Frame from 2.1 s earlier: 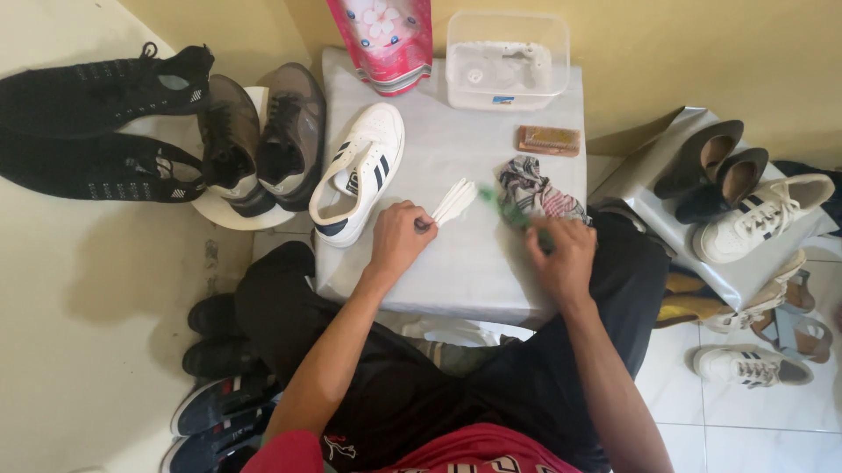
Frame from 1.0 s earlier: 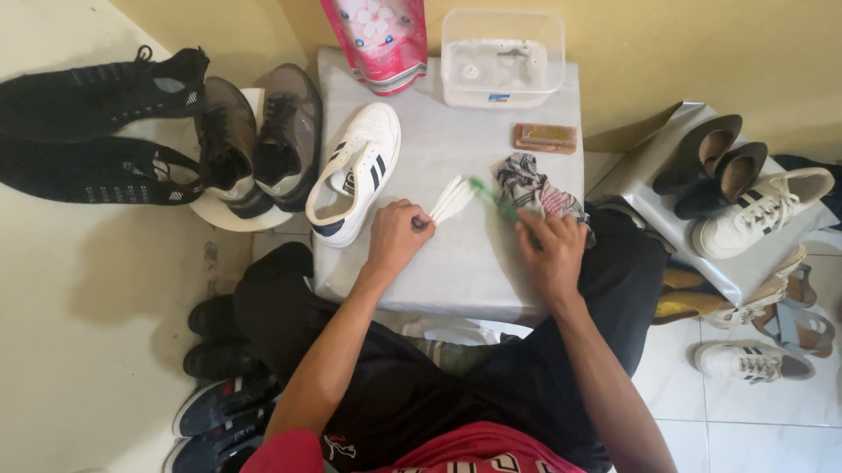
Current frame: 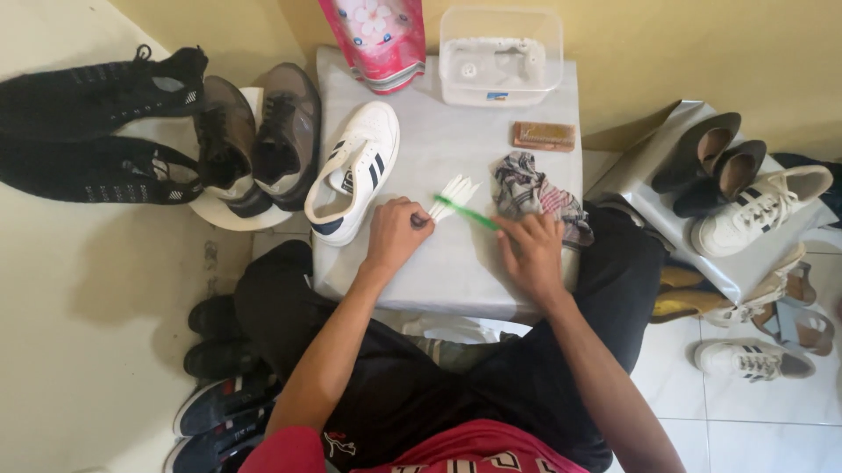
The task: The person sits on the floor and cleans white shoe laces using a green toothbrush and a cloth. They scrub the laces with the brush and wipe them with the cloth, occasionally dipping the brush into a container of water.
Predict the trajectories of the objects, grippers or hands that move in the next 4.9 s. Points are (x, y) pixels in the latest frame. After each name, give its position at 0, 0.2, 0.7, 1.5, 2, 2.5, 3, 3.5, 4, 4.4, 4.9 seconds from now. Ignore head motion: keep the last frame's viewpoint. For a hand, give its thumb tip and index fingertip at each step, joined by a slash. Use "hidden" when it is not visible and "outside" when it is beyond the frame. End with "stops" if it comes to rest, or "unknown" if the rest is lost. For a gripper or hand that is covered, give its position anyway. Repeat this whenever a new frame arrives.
green toothbrush: (475, 217) (492, 201) (487, 221) (489, 223) (487, 230) (492, 224) (486, 229) (498, 217) (503, 216) (481, 228) (497, 205)
right hand: (497, 231)/(494, 220) (510, 225)/(507, 210) (510, 234)/(507, 226) (509, 234)/(507, 226) (507, 236)/(506, 231) (511, 234)/(510, 227) (507, 240)/(507, 233) (519, 231)/(517, 224) (524, 228)/(522, 224) (501, 239)/(503, 232) (511, 227)/(512, 218)

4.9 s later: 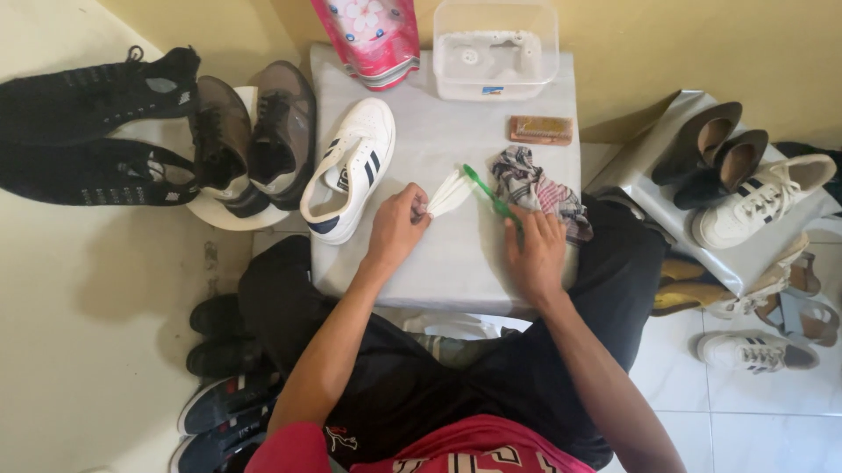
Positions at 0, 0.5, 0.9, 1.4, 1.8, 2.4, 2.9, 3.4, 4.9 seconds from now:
green toothbrush: (495, 198) (507, 210) (480, 217) (489, 194) (483, 223) (491, 220) (476, 217) (501, 189) (496, 214)
right hand: (509, 220)/(509, 211) (522, 227)/(524, 220) (502, 235)/(502, 224) (503, 218)/(501, 200) (504, 239)/(501, 227) (512, 234)/(512, 228) (498, 237)/(498, 229) (519, 216)/(516, 203) (513, 228)/(515, 218)

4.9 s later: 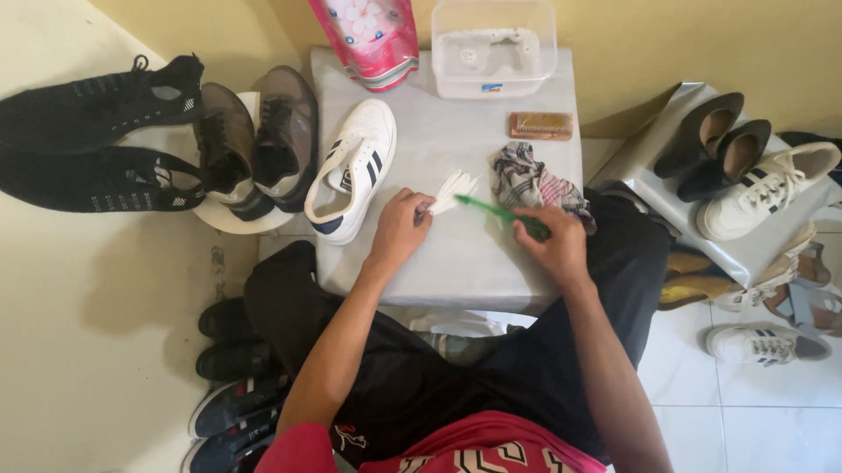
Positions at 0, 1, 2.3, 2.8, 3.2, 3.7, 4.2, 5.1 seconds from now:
green toothbrush: (497, 212) (484, 204) (496, 216) (503, 198) (468, 212) (494, 204) (512, 201) (486, 199)
right hand: (515, 225)/(516, 215) (504, 227)/(500, 212) (512, 226)/(511, 217) (518, 219)/(516, 206) (485, 228)/(484, 216) (518, 226)/(513, 211) (527, 223)/(526, 212) (503, 223)/(500, 211)

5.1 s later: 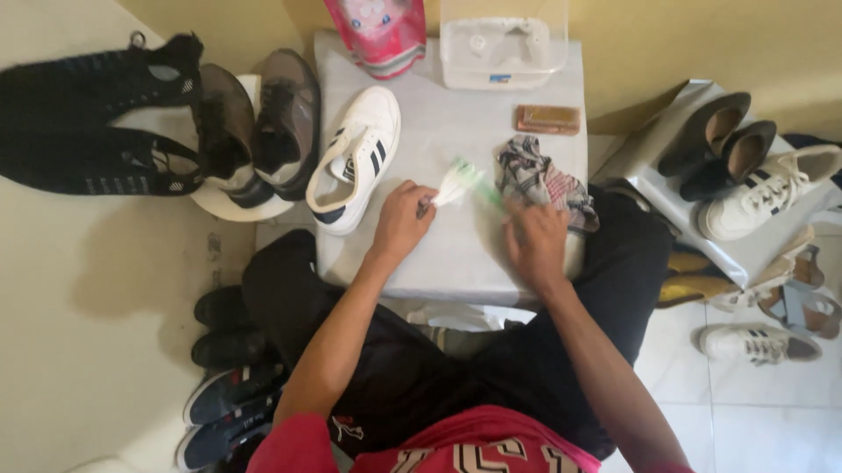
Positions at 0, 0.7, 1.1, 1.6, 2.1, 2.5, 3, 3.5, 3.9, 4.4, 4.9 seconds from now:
green toothbrush: (489, 193) (493, 207) (503, 205) (510, 194) (500, 194) (485, 195) (506, 192) (495, 190) (495, 204) (499, 207) (480, 207)
right hand: (506, 218)/(504, 205) (513, 226)/(509, 211) (517, 219)/(517, 205) (521, 214)/(521, 203) (516, 214)/(514, 201) (506, 219)/(497, 200) (522, 214)/(516, 194) (515, 215)/(508, 199) (516, 222)/(509, 209) (518, 223)/(514, 210) (509, 226)/(499, 214)

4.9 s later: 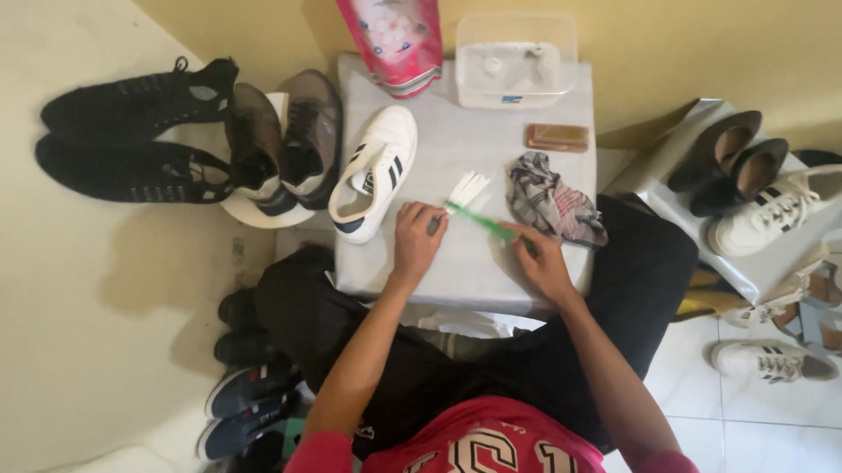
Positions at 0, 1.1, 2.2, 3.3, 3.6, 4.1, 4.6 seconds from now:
green toothbrush: (487, 223) (497, 203) (491, 226) (498, 228) (509, 214) (488, 226) (471, 229)
left hand: (445, 217)/(445, 215) (444, 220)/(431, 211) (440, 221)/(427, 206) stops
right hand: (514, 242)/(504, 230) (522, 233)/(513, 214) (512, 245)/(506, 257) (527, 256)/(517, 258) (530, 250)/(520, 243) (513, 251)/(503, 255) (501, 251)/(492, 253)

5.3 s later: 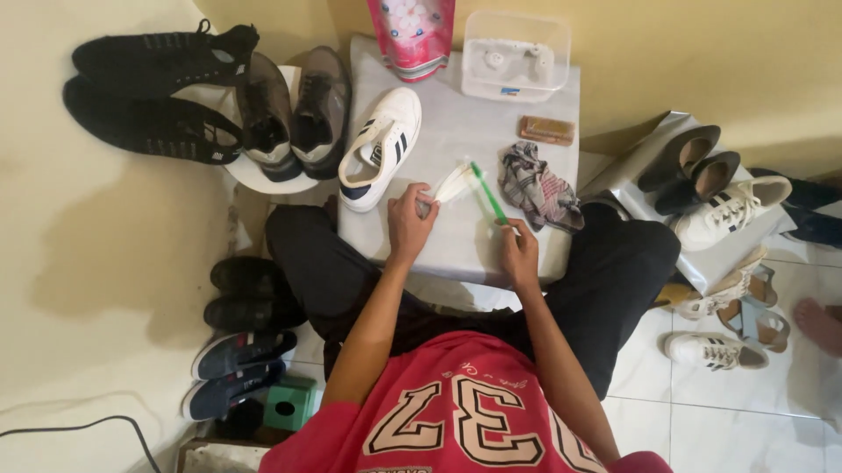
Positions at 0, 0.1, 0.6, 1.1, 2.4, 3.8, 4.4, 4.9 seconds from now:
green toothbrush: (492, 201) (479, 209) (490, 197) (488, 208) (499, 199) (485, 207) (471, 212) (474, 216)

